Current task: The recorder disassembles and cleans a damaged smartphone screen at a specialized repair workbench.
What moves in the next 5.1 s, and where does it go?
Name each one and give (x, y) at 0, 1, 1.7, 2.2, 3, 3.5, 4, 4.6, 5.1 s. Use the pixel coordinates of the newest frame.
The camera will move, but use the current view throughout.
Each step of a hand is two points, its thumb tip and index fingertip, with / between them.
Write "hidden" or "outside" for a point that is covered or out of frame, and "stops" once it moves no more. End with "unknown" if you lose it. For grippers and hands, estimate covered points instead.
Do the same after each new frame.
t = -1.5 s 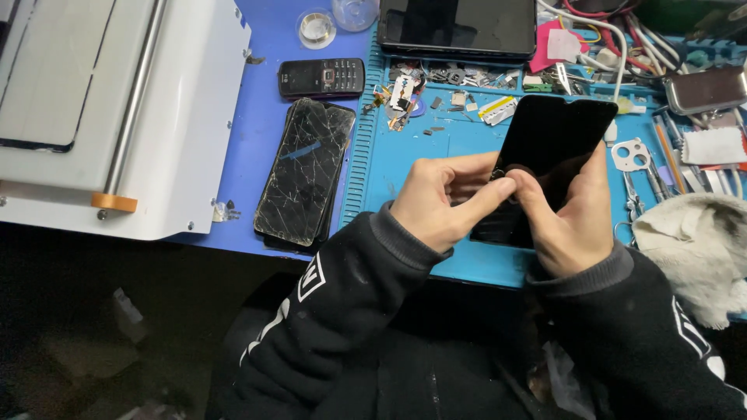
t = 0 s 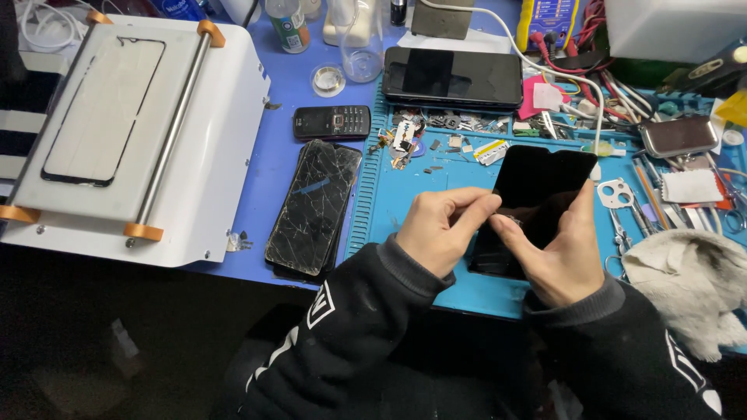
left hand: (492, 205)/(499, 204) (493, 222)/(502, 214) (488, 224)/(498, 201) (490, 217)/(498, 202) (489, 227)/(502, 207) (491, 221)/(494, 222) (502, 239)/(514, 208) (488, 231)/(503, 204) (491, 220)/(501, 200)
right hand: (497, 219)/(539, 172) (506, 218)/(541, 164) (511, 208)/(537, 165) (497, 232)/(532, 174) (505, 230)/(531, 175) (495, 229)/(528, 175) (500, 217)/(534, 170) (497, 215)/(532, 170) (502, 227)/(530, 170)

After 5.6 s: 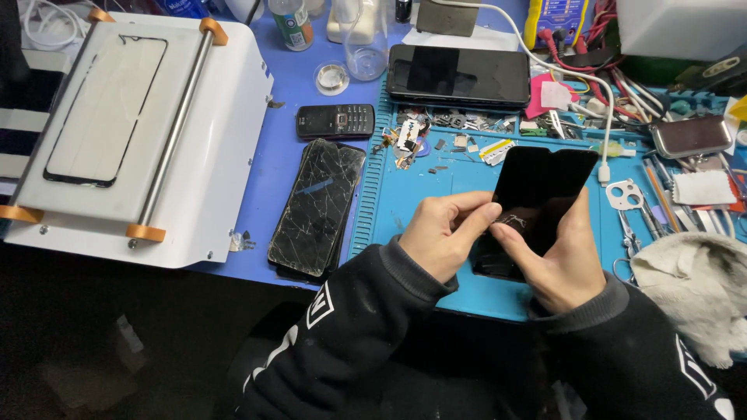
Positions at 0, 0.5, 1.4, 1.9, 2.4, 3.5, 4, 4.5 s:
left hand: (494, 212)/(505, 204) (498, 242)/(511, 223) (506, 217)/(503, 231) (508, 233)/(514, 218) (509, 223)/(512, 216) (512, 231)/(504, 229) (508, 225)/(507, 219) (506, 227)/(512, 220)
right hand: (501, 224)/(536, 178) (506, 221)/(544, 176) (512, 228)/(545, 175) (519, 217)/(545, 170) (514, 234)/(537, 194) (535, 220)/(552, 202) (520, 240)/(535, 202) (525, 232)/(544, 190)

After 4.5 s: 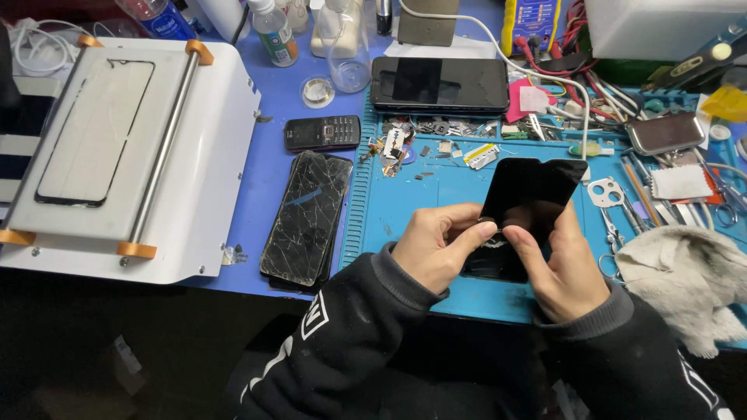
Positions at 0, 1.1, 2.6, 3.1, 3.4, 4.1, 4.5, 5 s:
left hand: (492, 231)/(498, 224) (506, 238)/(498, 229) (500, 235)/(499, 226) (506, 236)/(511, 223) (498, 237)/(497, 230) (501, 235)/(494, 237) (498, 250)/(502, 230) (496, 237)/(496, 225)
right hand: (511, 235)/(527, 193) (527, 231)/(520, 196) (510, 244)/(525, 200) (510, 243)/(526, 204) (511, 243)/(521, 202) (505, 247)/(523, 196) (507, 238)/(520, 204) (504, 258)/(518, 198)

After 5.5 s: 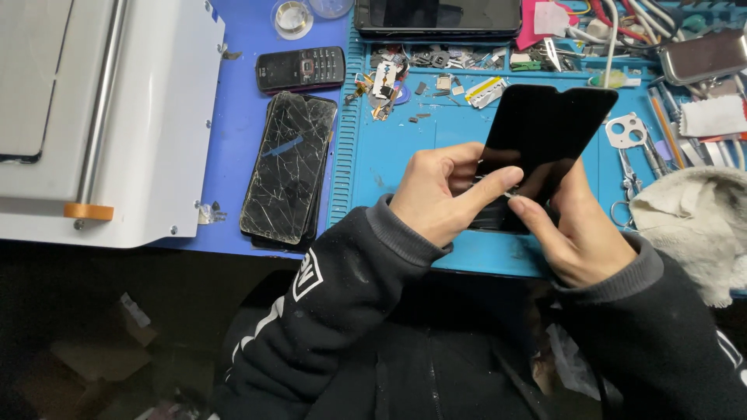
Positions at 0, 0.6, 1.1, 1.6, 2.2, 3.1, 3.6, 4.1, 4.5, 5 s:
left hand: (512, 180)/(517, 161) (520, 192)/(525, 162) (505, 192)/(505, 177) (507, 193)/(503, 181) (509, 190)/(511, 176) (498, 182)/(485, 177) (486, 167)/(490, 152) (487, 181)/(490, 167) stops
right hand: (516, 200)/(532, 130) (519, 188)/(533, 140) (522, 180)/(525, 145) (515, 210)/(524, 148) (519, 206)/(526, 148) (513, 192)/(528, 149) (513, 190)/(541, 134) (503, 190)/(544, 140) (500, 194)/(544, 140) (501, 198)/(537, 149)

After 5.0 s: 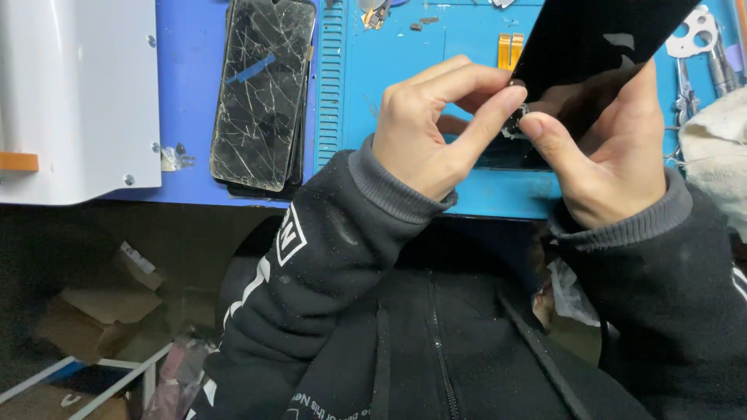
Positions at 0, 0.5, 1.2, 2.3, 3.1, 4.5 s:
black smartphone display panel: (580, 61) (581, 57) (573, 48) (583, 50) (577, 45) (573, 35)
left hand: (515, 99)/(516, 86) (512, 102)/(511, 84) (522, 92)/(510, 81) (514, 110)/(520, 82) (506, 113)/(516, 81) (513, 112)/(520, 70)
right hand: (527, 122)/(583, 50) (531, 120)/(593, 27) (523, 112)/(577, 23) (547, 83)/(569, 37) (524, 88)/(573, 30) (517, 82)/(583, 9)

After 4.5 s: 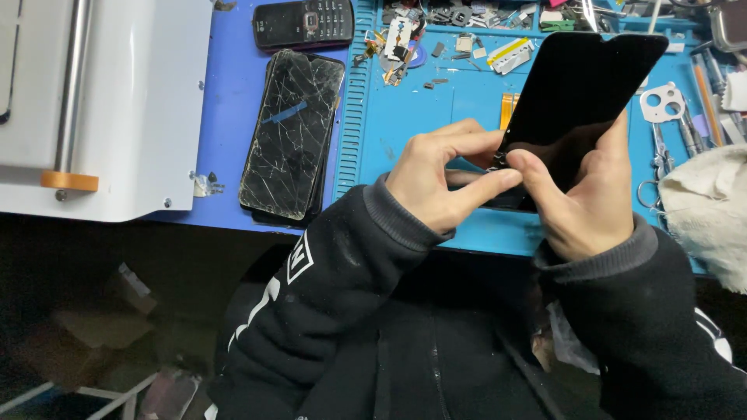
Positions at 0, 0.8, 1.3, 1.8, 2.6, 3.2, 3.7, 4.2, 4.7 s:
left hand: (513, 176)/(518, 143) (509, 181)/(518, 150) (496, 176)/(511, 148) (497, 163)/(505, 147) (504, 171)/(514, 151) (501, 168)/(511, 150) (510, 161)/(514, 151) (503, 176)/(511, 152) (499, 168)/(508, 146)
right hand: (516, 151)/(567, 100) (518, 163)/(574, 96) (513, 155)/(555, 114) (508, 175)/(557, 106) (525, 157)/(566, 103) (515, 172)/(553, 110) (514, 175)/(561, 107) (517, 161)/(561, 106) (519, 178)/(549, 110)

